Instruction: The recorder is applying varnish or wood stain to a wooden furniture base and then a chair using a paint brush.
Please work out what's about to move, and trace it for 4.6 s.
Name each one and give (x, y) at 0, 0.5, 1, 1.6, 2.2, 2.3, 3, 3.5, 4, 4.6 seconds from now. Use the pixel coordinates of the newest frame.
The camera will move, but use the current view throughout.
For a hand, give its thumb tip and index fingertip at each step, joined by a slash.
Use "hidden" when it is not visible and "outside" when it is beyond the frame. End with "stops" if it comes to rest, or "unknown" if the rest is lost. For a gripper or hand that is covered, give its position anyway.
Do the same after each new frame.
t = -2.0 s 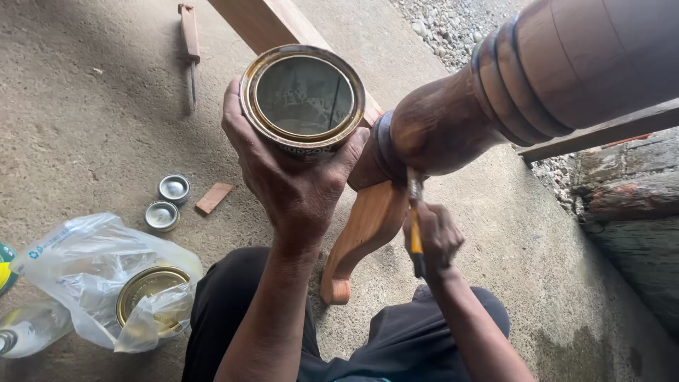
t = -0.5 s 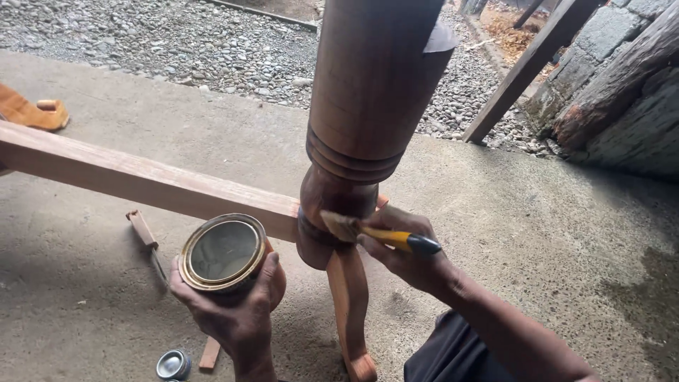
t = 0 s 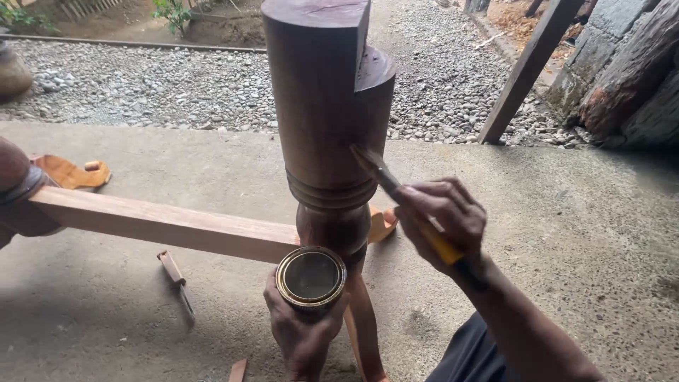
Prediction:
open varnish can: (311, 282) (355, 286) (350, 288) (320, 308) (281, 304) (278, 303) (293, 285) (280, 285) (272, 286) (267, 283)
yellow-handled paint brush: (416, 214) (430, 286) (394, 292) (383, 314) (369, 264) (374, 260) (403, 241) (386, 207) (371, 214) (371, 254)
left hand: (348, 298)/(271, 270) (382, 303)/(329, 259) (388, 303)/(364, 277) (367, 309)/(327, 276) (327, 297)/(285, 275) (325, 294)/(281, 273) (333, 289)/(253, 277) (317, 287)/(239, 282) (307, 289)/(227, 285) (305, 286)/(225, 280)
right hand: (393, 202)/(402, 193) (401, 290)/(402, 276) (369, 294)/(375, 274) (373, 326)/(357, 312) (348, 271)/(356, 268) (354, 265)/(358, 263) (411, 239)/(402, 240) (376, 200)/(376, 186) (368, 211)/(364, 194) (367, 255)/(356, 236)

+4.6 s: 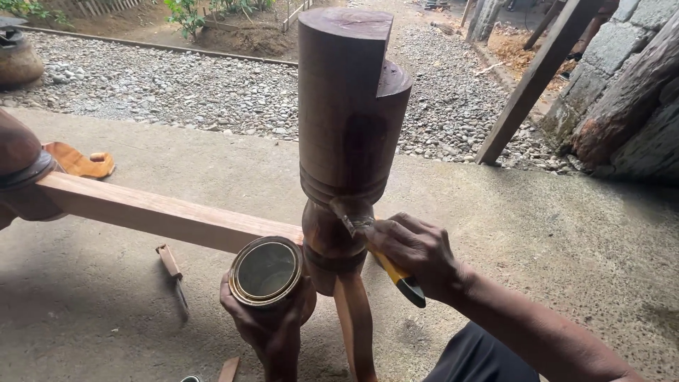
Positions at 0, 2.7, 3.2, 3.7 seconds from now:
open varnish can: (269, 277) hidden hidden (268, 297)
yellow-handled paint brush: (378, 250) (447, 152) (431, 192) (445, 171)
right hand: (373, 252)/(363, 232) (446, 148)/(449, 139) (431, 185)/(427, 187) (439, 162)/(434, 166)

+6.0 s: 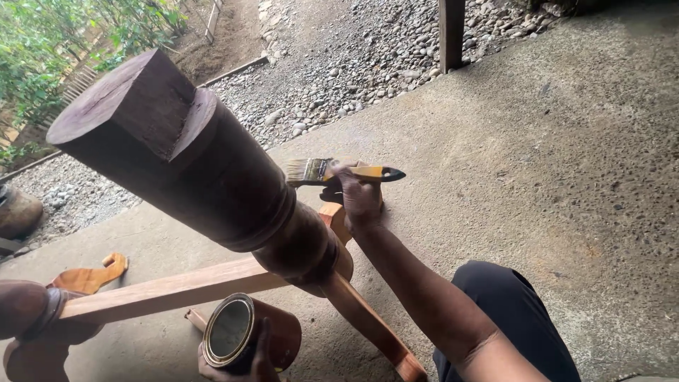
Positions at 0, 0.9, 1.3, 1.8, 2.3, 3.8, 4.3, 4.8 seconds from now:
open varnish can: (250, 333) (235, 328) (230, 328) (237, 327) (244, 332) hidden hidden (239, 349)
yellow-handled paint brush: (345, 173) (300, 260) (323, 214) (302, 259) (321, 149) (317, 144) (324, 154) (311, 231)
left hand: (265, 323)/(204, 340) (258, 314)/(189, 341) (255, 315)/(184, 342) (258, 314)/(191, 337) (257, 311)/(193, 330) unknown
right hand: (333, 170)/(333, 174) (282, 252)/(292, 247) (313, 215)/(315, 209) (280, 260)/(283, 251) (307, 150)/(310, 145) (311, 141)/(310, 148) (319, 142)/(316, 149) (297, 231)/(304, 228)

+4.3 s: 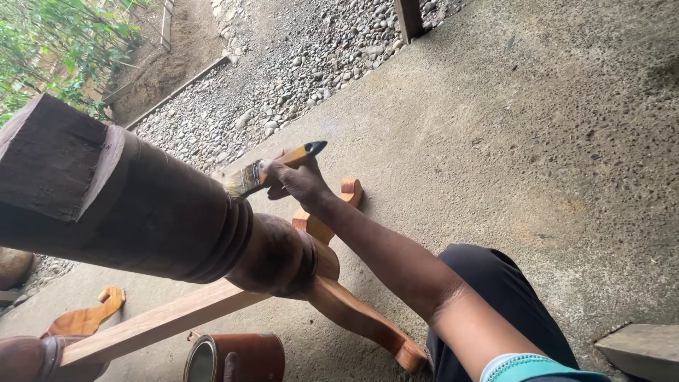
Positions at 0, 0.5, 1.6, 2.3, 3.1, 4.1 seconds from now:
open varnish can: hidden (233, 378) (217, 377) outside outside outside
yellow-handled paint brush: (274, 170) (268, 250) (199, 294) (196, 323) (289, 317) (220, 312)
right hand: (265, 160)/(265, 166) (253, 253)/(262, 249) (196, 304)/(197, 293) (192, 342)/(198, 331) (285, 338)/(273, 324) (221, 330)/(229, 318)

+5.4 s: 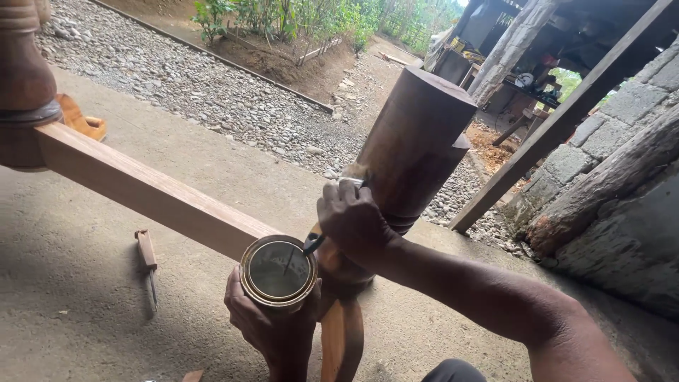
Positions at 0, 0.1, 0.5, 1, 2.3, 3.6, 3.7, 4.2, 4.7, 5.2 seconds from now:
open varnish can: (278, 276) (277, 275) (275, 275) (274, 280) (269, 274) (269, 280) (270, 277) (261, 278) (258, 277) (253, 274)
yellow-handled paint brush: (331, 212) (329, 195) (338, 161) (335, 159) (424, 143) (400, 201) (404, 160) (363, 206) (339, 203) (329, 193)
left hand: (316, 278)/(234, 272) (317, 282)/(235, 270) (316, 280)/(232, 272) (312, 282)/(228, 279) (310, 280)/(226, 272) (310, 282)/(225, 275) (312, 281)/(224, 276) (304, 283)/(216, 279) (302, 281)/(210, 280) (299, 276)/(208, 277)
right hand: (331, 211)/(336, 202) (330, 193)/(333, 184) (332, 155)/(335, 140) (340, 153)/(345, 147) (403, 153)/(410, 141) (389, 209)/(392, 199) (385, 172)/(390, 166) (364, 216)/(373, 211) (335, 204)/(335, 200) (331, 201)/(340, 198)

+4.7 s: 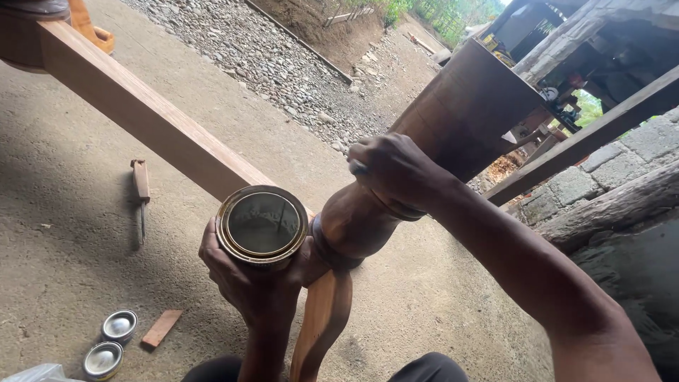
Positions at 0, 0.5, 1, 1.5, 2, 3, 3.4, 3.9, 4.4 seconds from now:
open varnish can: (262, 228) (257, 224) (255, 223) (258, 226) (260, 227) (270, 228) (281, 231) (279, 229) (284, 223)
yellow-handled paint brush: (359, 168) (350, 155) (416, 183) (372, 144) (360, 134) (532, 185) (453, 201) (529, 198) (500, 239)
left hand: (307, 241)/(211, 221) (305, 235)/(209, 217) (302, 234)/(205, 216) (305, 236)/(206, 219) (307, 235)/(209, 221) (310, 240)/(224, 214) (321, 243)/(235, 211) (321, 237)/(237, 205) (320, 235)/(240, 206)
right hand: (355, 168)/(356, 164) (350, 164)/(361, 162) (401, 192)/(419, 199) (367, 147)/(378, 149) (365, 146)/(375, 153) (509, 170)/(531, 154) (438, 194)/(452, 179) (503, 189)/(519, 176) (478, 227)/(484, 219)

